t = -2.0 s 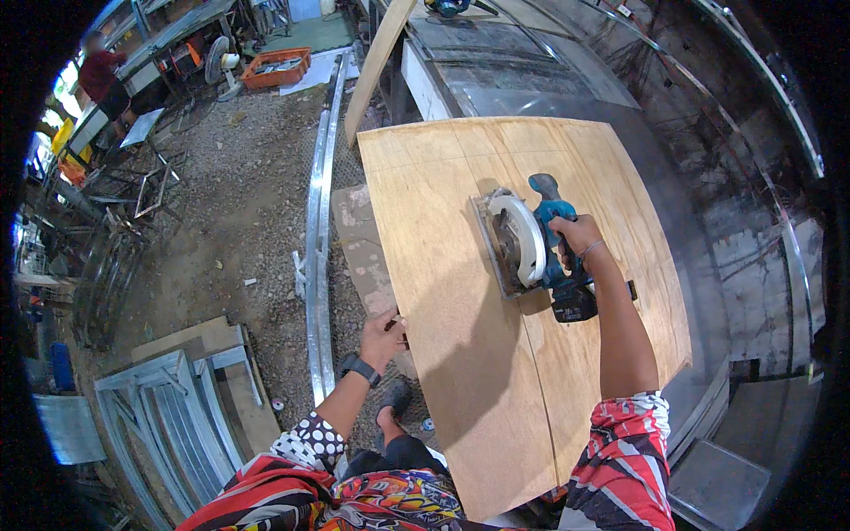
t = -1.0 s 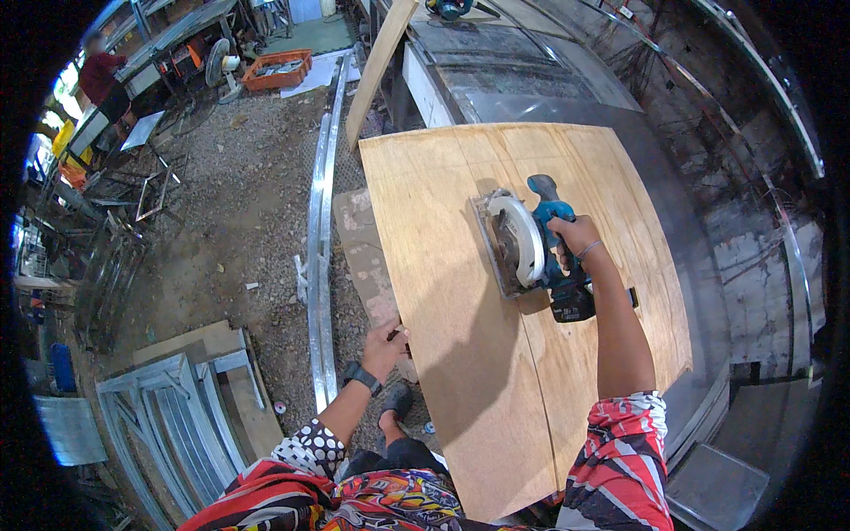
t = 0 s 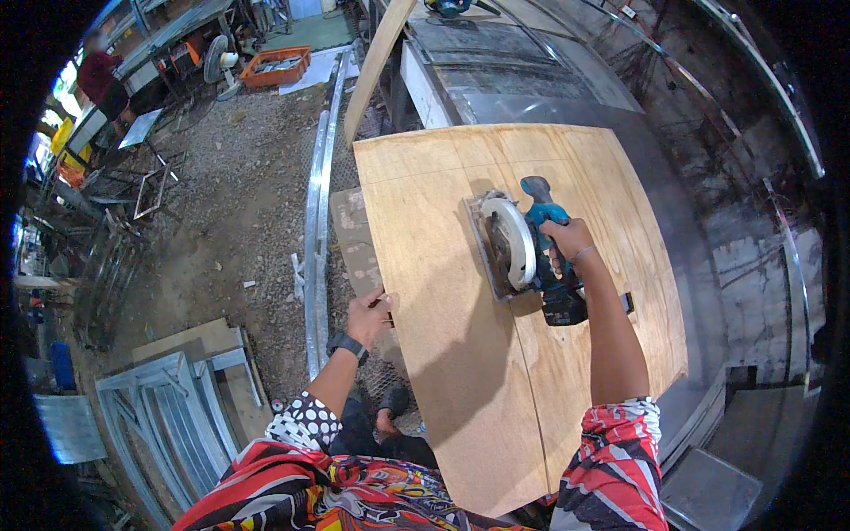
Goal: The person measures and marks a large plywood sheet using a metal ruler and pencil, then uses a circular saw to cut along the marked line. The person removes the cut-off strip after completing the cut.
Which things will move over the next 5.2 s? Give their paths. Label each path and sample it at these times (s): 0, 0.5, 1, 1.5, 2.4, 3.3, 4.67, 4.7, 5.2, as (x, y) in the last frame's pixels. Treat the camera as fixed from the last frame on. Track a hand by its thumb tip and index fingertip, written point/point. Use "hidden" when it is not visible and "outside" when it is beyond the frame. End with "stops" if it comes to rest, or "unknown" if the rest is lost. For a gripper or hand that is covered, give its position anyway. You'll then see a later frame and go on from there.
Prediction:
teal cordless circular saw: (529, 248) (526, 245) (525, 244) (523, 241) (521, 229) (519, 225) (519, 223) (519, 223) (519, 216)
left hand: (390, 300)/(388, 287) (387, 300)/(387, 287) (386, 304)/(386, 290) (385, 306)/(384, 292) (384, 314)/(384, 296) (388, 325)/(385, 309) (407, 391)/(410, 378) stops
right hand: (543, 226)/(551, 236) (540, 221)/(550, 233) (540, 221)/(546, 231) (539, 220)/(544, 228) (535, 206)/(541, 218) (534, 202)/(540, 214) (535, 200)/(540, 213) (535, 199)/(541, 213) (536, 192)/(541, 206)

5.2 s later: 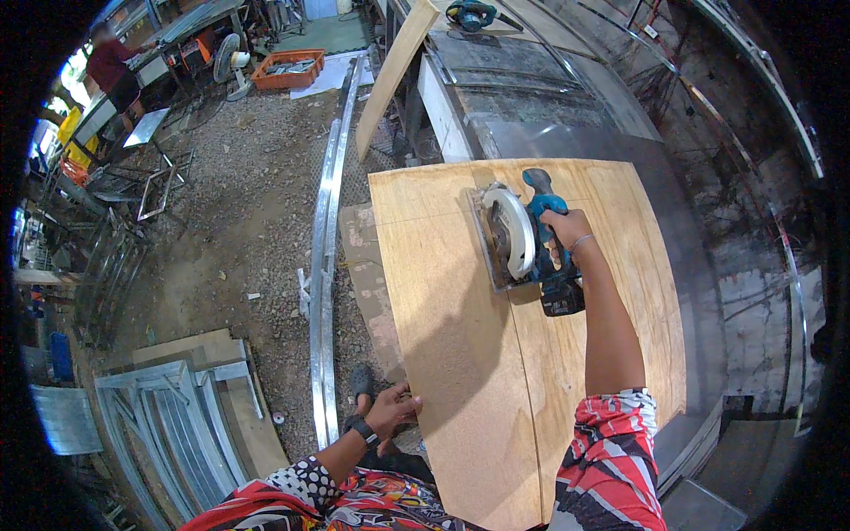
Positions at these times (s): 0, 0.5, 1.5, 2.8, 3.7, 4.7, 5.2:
left hand: (422, 400)/(422, 388) (418, 406)/(422, 399) (422, 418)/(419, 406) (419, 422)/(421, 413) (418, 425)/(420, 415) (420, 430)/(421, 413) (424, 432)/(422, 409)
right hand: (544, 217)/(548, 230) (544, 215)/(548, 229) (547, 214)/(551, 228) (544, 205)/(552, 219) stops

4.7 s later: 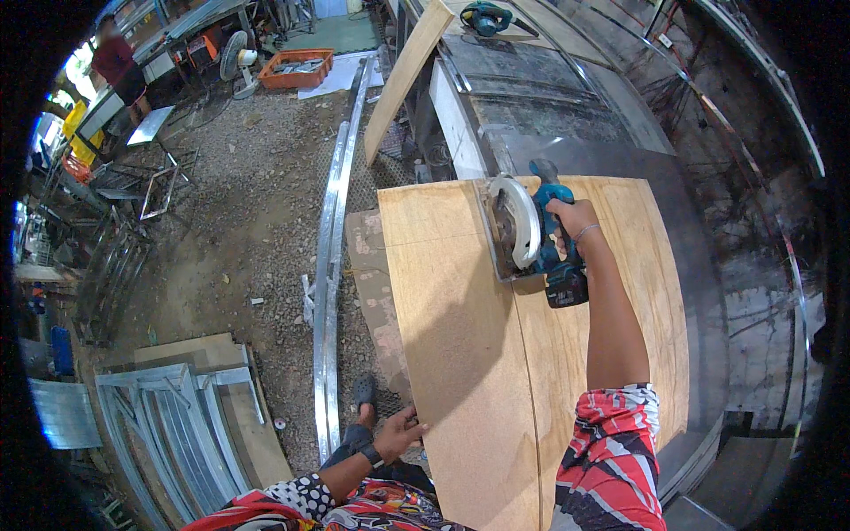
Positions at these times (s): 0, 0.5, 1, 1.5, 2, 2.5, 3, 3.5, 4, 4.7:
teal cordless circular saw: (534, 230) (538, 232) (543, 234) (543, 229) (542, 223) (542, 221) (541, 217) (542, 213) (541, 206) (559, 219)
long plywood strip: (461, 350) (461, 350) (472, 357) (472, 359) (471, 359) (470, 361) (469, 363) (467, 364) (460, 355) (387, 335)
left hand: (428, 427)/(428, 411) (432, 429)/(429, 408) (445, 438)/(442, 425) (450, 441)/(448, 431) (448, 448)/(445, 437) (448, 451)/(445, 442) (445, 455)/(443, 444) (440, 457)/(439, 445) (437, 452)/(435, 443) (391, 366)/(389, 365)
right hand: (549, 205)/(555, 222) (553, 208)/(558, 223) (558, 210)/(564, 224) (558, 205)/(564, 217) (558, 200)/(561, 208) (558, 196)/(562, 200) (555, 188)/(565, 200) (561, 187)/(563, 192) (556, 175)/(564, 187) (574, 189)/(579, 198)

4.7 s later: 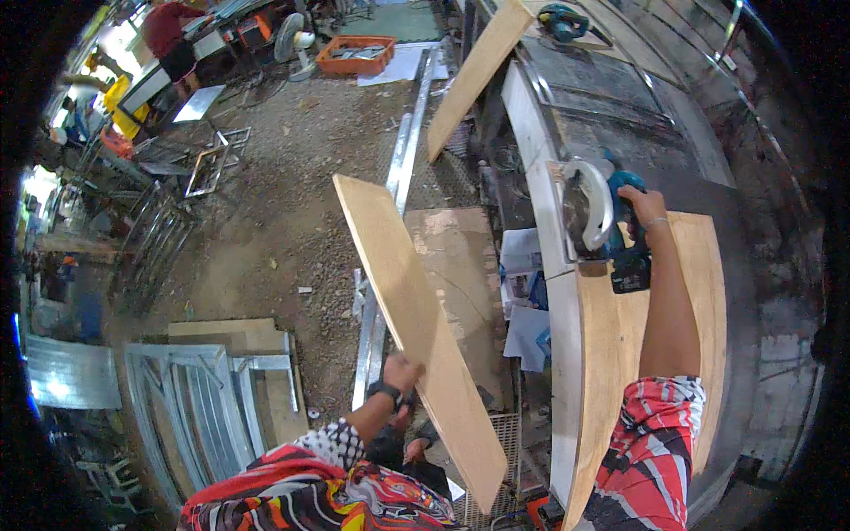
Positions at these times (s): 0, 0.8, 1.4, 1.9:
teal cordless circular saw: (604, 219) (649, 242) (711, 232) (727, 256)
long plywood strip: (418, 332) (353, 218) (334, 254) (304, 449)
left hand: (419, 365)/(418, 364) (383, 272)/(373, 268) (414, 347)/(390, 343) (216, 486)/(196, 463)
right hand: (621, 188)/(625, 198) (663, 217)/(666, 229) (728, 203)/(728, 219) (754, 228)/(752, 240)

